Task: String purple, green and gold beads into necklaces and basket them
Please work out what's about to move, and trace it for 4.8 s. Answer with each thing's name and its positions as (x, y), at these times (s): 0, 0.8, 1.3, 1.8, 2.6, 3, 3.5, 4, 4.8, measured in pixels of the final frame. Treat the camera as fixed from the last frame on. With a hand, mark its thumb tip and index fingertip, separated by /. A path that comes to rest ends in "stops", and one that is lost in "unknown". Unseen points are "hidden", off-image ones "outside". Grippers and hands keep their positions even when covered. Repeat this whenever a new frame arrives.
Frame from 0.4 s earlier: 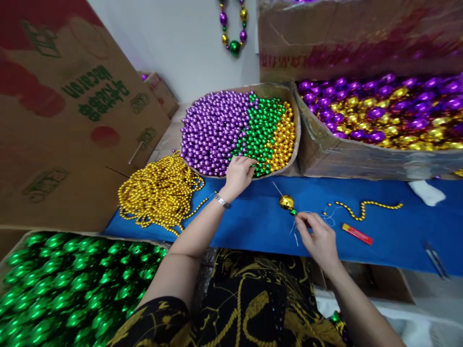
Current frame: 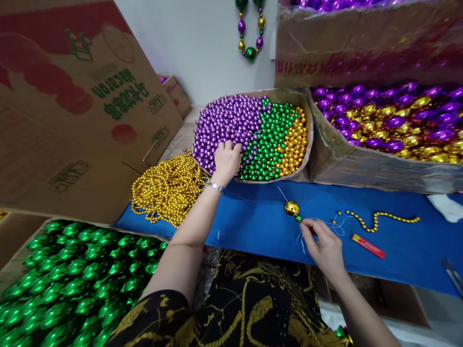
long beading needle: (289, 203) (282, 204) (284, 207) (284, 207) hidden hidden (258, 208) (258, 222) (270, 221)
medium gold bead: (292, 208) (285, 207) (286, 210) (285, 209) (288, 218) (285, 219) (282, 221) (279, 223) (283, 222)
small purple bead: hidden (267, 181) (269, 183) (270, 184) hidden hidden hidden (273, 228) (276, 227)
large green bead: hidden hidden hidden hidden hidden hidden (134, 238) (231, 205) (254, 210)
left hand: (240, 154)/(241, 151) (267, 179)/(267, 177) (269, 181)/(270, 182) (271, 180)/(271, 183) (279, 210)/(282, 205) (139, 246)/(137, 242) (143, 238)/(132, 237) (223, 197)/(229, 195) (261, 222)/(248, 201)
right hand: (303, 225)/(300, 224) (299, 226)/(296, 225) (300, 229)/(296, 228) (301, 229)/(298, 228) (292, 219)/(285, 212) unknown

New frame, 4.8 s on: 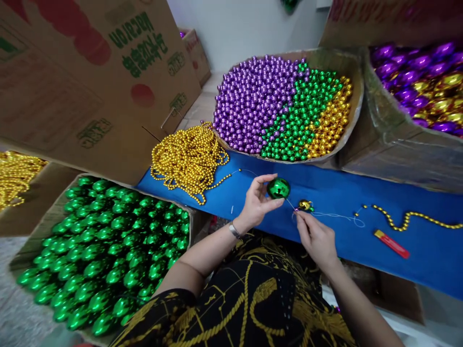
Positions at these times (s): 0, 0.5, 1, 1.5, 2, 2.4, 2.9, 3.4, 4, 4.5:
long beading needle: (290, 203) (292, 206) (291, 204) (293, 207) (294, 208) (297, 196) (321, 193) (322, 183) (306, 201) (316, 196)
medium gold bead: (305, 206) (305, 206) (306, 206) (307, 206) (307, 206) (309, 206) (311, 207) (336, 224) hidden hidden
small purple bead: (297, 210) (297, 211) (297, 210) (298, 210) (298, 211) (304, 213) (313, 215) hidden hidden hidden
large green bead: (278, 189) (282, 196) (282, 196) (284, 196) (283, 197) (303, 207) (328, 206) (332, 199) (305, 200) (320, 206)
small gold bead: hidden hidden hidden hidden hidden hidden hidden (314, 160) (304, 184) (314, 190)
left hand: (285, 202)/(272, 179) (282, 207)/(273, 182) (283, 207)/(273, 183) (284, 204)/(277, 182) (283, 203)/(277, 183) (288, 185)/(290, 168) (331, 143)/(329, 151) (314, 160)/(314, 157) (307, 187)/(304, 178) (356, 185)/(354, 183)
right hand: (298, 219)/(293, 213) (301, 220)/(295, 215) (302, 221)/(297, 215) (303, 222)/(297, 212) (307, 224)/(301, 220) (314, 220)/(309, 221) (341, 223)/(333, 222) (344, 219)/(336, 216) (317, 216)/(313, 212) (330, 204)/(320, 194)

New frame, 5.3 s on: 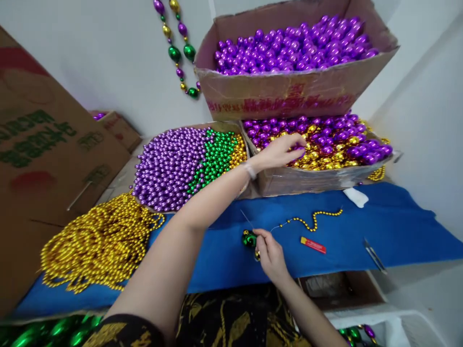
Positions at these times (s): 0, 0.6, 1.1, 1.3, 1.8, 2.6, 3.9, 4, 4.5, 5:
long beading needle: (247, 220) (224, 231) (221, 233) (221, 233) (223, 237) (225, 220) (232, 214) (232, 215) (231, 218) (238, 215)
medium gold bead: (258, 254) (242, 261) (240, 259) (241, 260) (240, 259) hidden hidden hidden hidden hidden
large green bead: (249, 239) (235, 256) (232, 257) (232, 258) (232, 258) (235, 252) (239, 251) (239, 251) (239, 252) (243, 251)
small gold bead: (246, 232) hidden hidden hidden hidden (231, 255) (234, 252) stops
medium purple bead: (297, 147) (200, 212) (193, 214) (192, 215) (200, 224) (233, 232) (240, 227) (240, 227) (240, 229) (243, 223)
small green bead: hidden hidden hidden hidden hidden hidden (214, 199) (214, 200) (212, 204) (226, 206)
left hand: (299, 154)/(304, 151) (195, 211)/(199, 205) (192, 216)/(191, 207) (192, 216)/(190, 207) (203, 230)/(197, 212) (201, 194)/(204, 191) (211, 198)/(216, 196) (211, 198)/(214, 197) (209, 203)/(215, 197) (226, 209)/(227, 197)
right hand: (260, 238)/(253, 233) (237, 251)/(233, 248) (235, 253)/(230, 250) (235, 254)/(231, 251) (232, 251)/(229, 249) (239, 243)/(237, 240) (246, 238)/(243, 235) (245, 239)/(242, 236) (246, 241)/(243, 237) (252, 239)/(247, 229)

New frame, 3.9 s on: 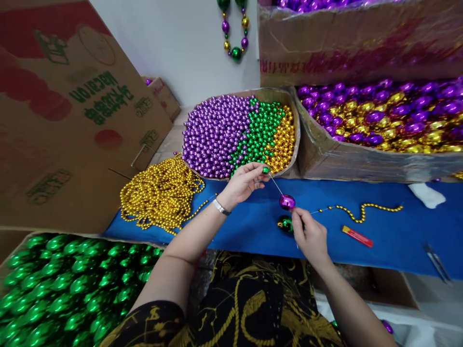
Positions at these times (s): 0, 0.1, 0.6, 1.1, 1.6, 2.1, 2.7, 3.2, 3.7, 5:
long beading needle: (279, 189) (279, 190) (279, 193) (286, 191) (315, 188) (323, 190) (330, 189) (307, 181) (289, 188) (287, 195)
large green bead: (285, 225) (285, 225) (286, 226) (289, 226) (296, 224) (307, 222) (309, 221) (308, 218) (299, 221) (286, 219)
small gold bead: (280, 225) (280, 225) (280, 226) (281, 225) (290, 220) (302, 218) (307, 217) hidden hidden hidden
medium purple bead: (287, 202) (287, 203) (287, 204) (290, 200) (319, 204) (329, 208) (334, 207) (314, 201) (299, 207) (289, 202)
small green bead: (265, 171) (266, 172) (266, 174) (282, 178) (316, 195) (324, 199) (330, 198) (310, 190) (292, 196) (287, 194)
medium gold bead: hidden hidden hidden hidden hidden hidden hidden (304, 152) (282, 163) (284, 185)
left hand: (265, 168)/(266, 168) (265, 169)/(265, 169) (265, 173)/(268, 168) (284, 181)/(282, 169) (332, 171)/(334, 171) (351, 124)/(354, 125) (379, 141)/(392, 137) (301, 145)/(300, 146) (277, 153)/(283, 162) (241, 158)/(242, 158)
right hand: (294, 214)/(289, 211) (294, 215)/(289, 212) (295, 217)/(290, 213) (300, 216)/(293, 206) (323, 214)/(317, 214) (338, 217)/(331, 217) (344, 217)/(336, 218) (322, 216)/(316, 214) (307, 220)/(302, 218) (290, 214)/(289, 214)

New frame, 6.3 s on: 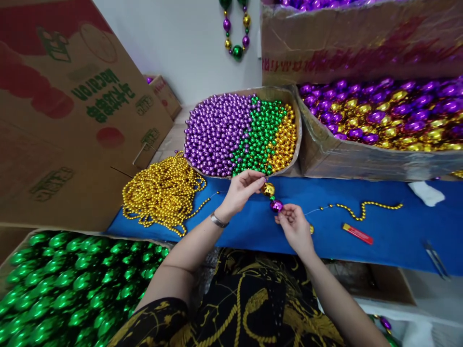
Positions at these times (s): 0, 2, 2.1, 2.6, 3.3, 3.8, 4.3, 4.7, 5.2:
long beading needle: (273, 199) hidden (307, 179) (247, 213) (255, 218) (264, 220) (269, 219) (294, 191) (292, 190)
medium purple bead: (276, 206) (266, 195) stops
medium gold bead: (268, 190) (281, 207) stops
small purple bead: (264, 179) (281, 199) stops
large green bead: hidden hidden hidden hidden (236, 199) (252, 208) (261, 207) (298, 204) (295, 204)
left hand: (265, 180)/(265, 177) (148, 255)/(139, 254) (144, 275)/(134, 272) unknown

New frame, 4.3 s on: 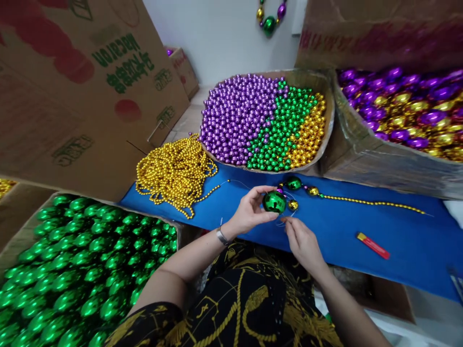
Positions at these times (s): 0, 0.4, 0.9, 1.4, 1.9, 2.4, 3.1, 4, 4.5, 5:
long beading needle: (281, 216) (313, 191) (312, 190) (309, 196) (356, 181) (377, 182) (331, 191) (320, 198) (316, 201) (312, 201)
large green bead: (274, 202) (312, 205) (309, 204) (306, 206) (324, 207) (331, 208) stops
small gold bead: hidden hidden (312, 166) (310, 180) hidden hidden hidden hidden hidden hidden
medium purple bead: hidden hidden hidden hidden hidden hidden (331, 159) (319, 174) (313, 179) (308, 181)
left hand: (278, 219)/(275, 191) (305, 152)/(308, 156) (316, 163)/(316, 163) (316, 185)/(317, 176) (397, 180)/(382, 180) (373, 125)/(379, 127) (335, 153)/(328, 151) (328, 182)/(316, 165) (321, 188)/(308, 170) (313, 192)/(303, 173)
right hand: (288, 224)/(282, 223) (318, 222)/(312, 227) (321, 225)/(314, 223) (316, 225)/(310, 222) (353, 205)/(347, 194) (370, 202)/(357, 192) (340, 219)/(332, 206) (325, 218)/(316, 207) (323, 219)/(315, 209) (319, 219)/(313, 210)

